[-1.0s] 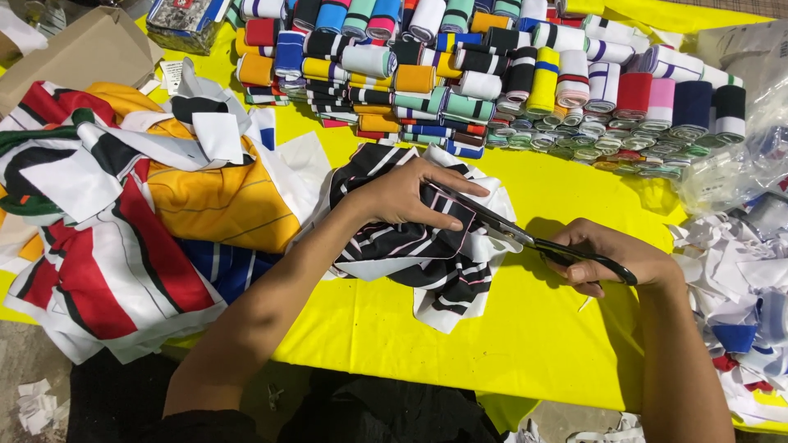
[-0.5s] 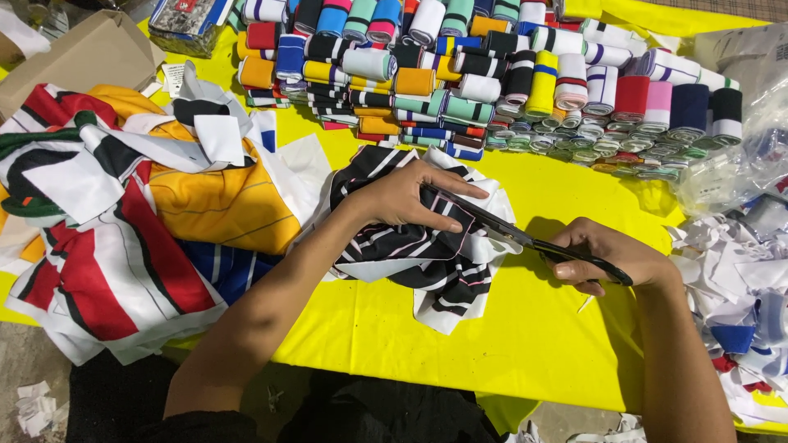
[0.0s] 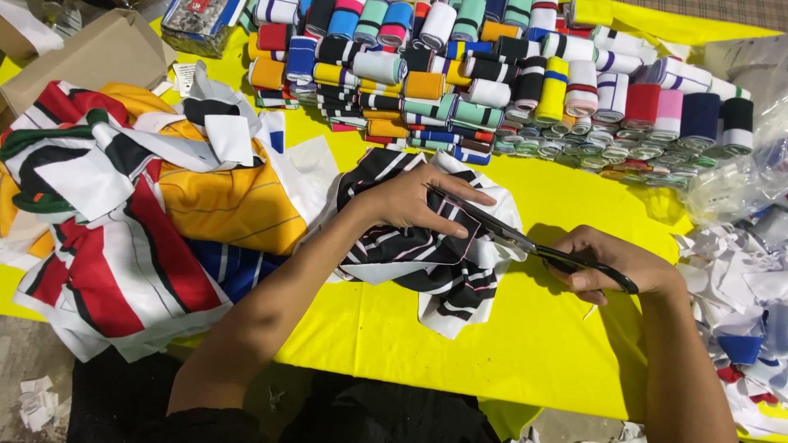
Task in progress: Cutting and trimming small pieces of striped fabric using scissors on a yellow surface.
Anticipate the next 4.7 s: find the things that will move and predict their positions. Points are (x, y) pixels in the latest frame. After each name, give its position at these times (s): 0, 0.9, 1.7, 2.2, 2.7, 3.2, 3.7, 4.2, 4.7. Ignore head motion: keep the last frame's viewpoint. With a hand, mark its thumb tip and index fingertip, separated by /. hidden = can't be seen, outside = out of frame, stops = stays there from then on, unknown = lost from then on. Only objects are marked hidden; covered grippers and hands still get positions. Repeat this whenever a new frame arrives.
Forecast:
left hand: (464, 234)/(492, 202) (463, 234)/(492, 201) (463, 222)/(494, 190) (460, 205)/(482, 173) (452, 204)/(462, 189) (451, 191)/(457, 182) (451, 198)/(458, 188) (449, 190)/(453, 189) (444, 181)/(440, 168)

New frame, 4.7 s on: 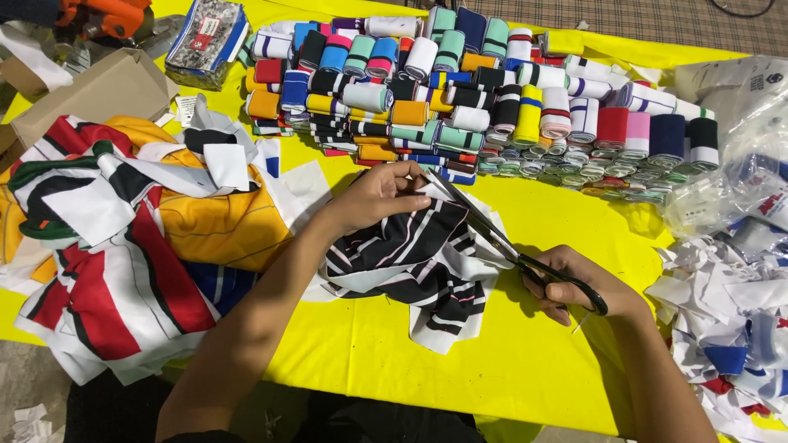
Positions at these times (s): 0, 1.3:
right hand: (547, 289)/(539, 304) (546, 297)/(557, 301)

